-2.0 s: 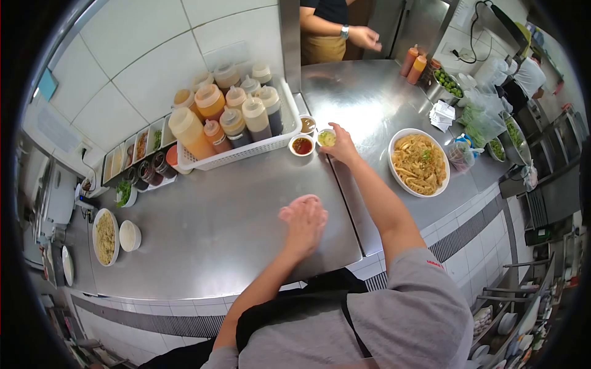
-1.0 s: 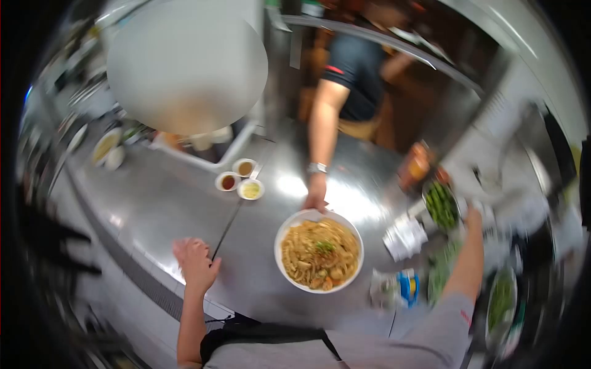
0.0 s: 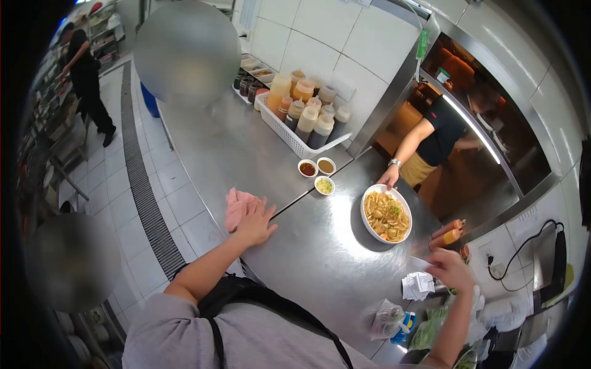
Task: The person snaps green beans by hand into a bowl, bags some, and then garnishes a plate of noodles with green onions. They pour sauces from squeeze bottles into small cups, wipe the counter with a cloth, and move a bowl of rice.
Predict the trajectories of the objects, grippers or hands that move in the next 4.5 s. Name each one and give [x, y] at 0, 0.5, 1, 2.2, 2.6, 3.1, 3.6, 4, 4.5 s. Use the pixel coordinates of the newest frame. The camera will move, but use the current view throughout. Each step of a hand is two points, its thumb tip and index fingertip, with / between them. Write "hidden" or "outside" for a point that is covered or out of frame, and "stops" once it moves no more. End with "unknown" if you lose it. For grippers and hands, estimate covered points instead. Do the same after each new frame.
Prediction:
pink cloth: [238, 208] [223, 146] [226, 141] [225, 142] [227, 140] [230, 138] [195, 103] [194, 102] [216, 122]
small white sauce cup: [420, 265] [292, 180] stops
large squeeze bottle of brown sauce: [297, 77] [297, 77] [298, 77] [322, 179] [324, 169] [316, 193] [324, 60] [299, 65] [301, 79]
left hand: [273, 224]/[271, 205] [240, 158]/[244, 145] [243, 148]/[247, 136] [244, 150]/[249, 138] unknown
right hand: [425, 269]/[429, 262] [282, 181]/[284, 173] [294, 71]/[307, 68] [321, 180]/[321, 161] [319, 163]/[319, 161] [314, 199]/[325, 190] [323, 48]/[345, 46] [297, 55]/[321, 49] [286, 66]/[299, 58]

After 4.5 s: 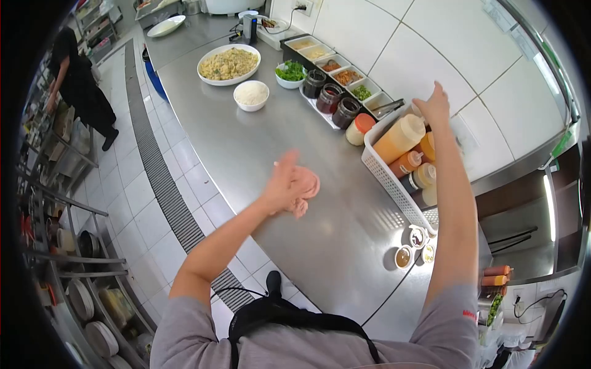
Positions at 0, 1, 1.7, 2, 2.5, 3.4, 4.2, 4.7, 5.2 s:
pink cloth: [301, 187] [325, 182] [346, 250] [354, 257] [354, 255] [407, 339] [422, 353] outside [440, 365]
white bowl of rice: [251, 95] [315, 152] [365, 189] [365, 216] [346, 209] [352, 178] stops
left hand: [294, 175]/[285, 142] [321, 166]/[297, 123] [365, 207]/[359, 163] [363, 236]/[361, 184] [349, 226]/[334, 179] [377, 242]/[374, 217] [429, 366]/[445, 358] outside outside
right hand: [412, 98]/[429, 86] [337, 171]/[336, 165] [350, 265]/[358, 249] [372, 254]/[374, 246] [379, 248]/[374, 241] [408, 344]/[422, 338] [428, 366]/[436, 361] outside outside

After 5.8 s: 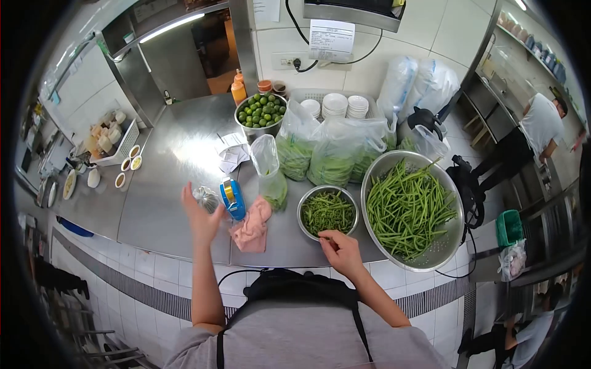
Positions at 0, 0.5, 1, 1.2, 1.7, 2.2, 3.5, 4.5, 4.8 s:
small clear plastic bag of items: [207, 199] [206, 178] stops
left hand: [220, 202]/[195, 184] [208, 193]/[194, 172] [234, 217]/[232, 227] [235, 238]/[234, 248] [267, 354]/[267, 360] outside [306, 354]/[304, 359] [310, 324]/[308, 326] [319, 324]/[316, 324]
right hand: [323, 238]/[323, 231] [341, 238]/[339, 231] [298, 275]/[296, 275] [297, 287]/[295, 286] [304, 258]/[303, 257] [326, 248]/[327, 245] [408, 222]/[407, 219] [304, 276]/[302, 278] [311, 242]/[319, 231]

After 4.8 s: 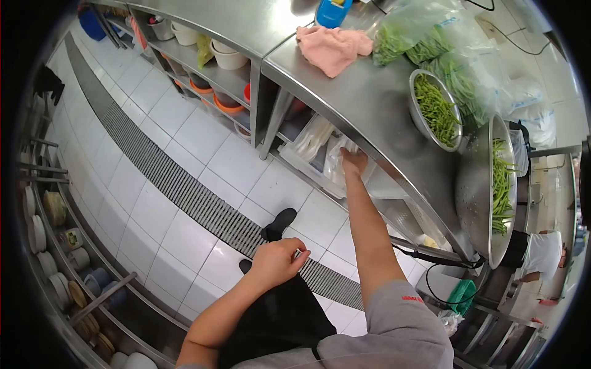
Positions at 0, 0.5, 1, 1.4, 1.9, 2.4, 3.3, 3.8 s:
white plastic packet: [339, 159] [300, 208] [271, 6] stops
round clear plastic lid: hidden hidden hidden hidden hidden hidden [397, 280] [399, 237]
left hand: [307, 252]/[301, 248] [293, 292]/[287, 287] [285, 303]/[273, 300] [369, 250]/[358, 246] [327, 308]/[323, 303] [346, 296]/[345, 291] [394, 269]/[405, 255] [397, 258]/[398, 237]
right hand: [344, 144]/[360, 141] [311, 210]/[308, 181] [321, 190]/[309, 201] [356, 240]/[355, 240] [424, 229]/[422, 227] [441, 216]/[445, 208] [428, 205]/[436, 201] [424, 230]/[428, 224]

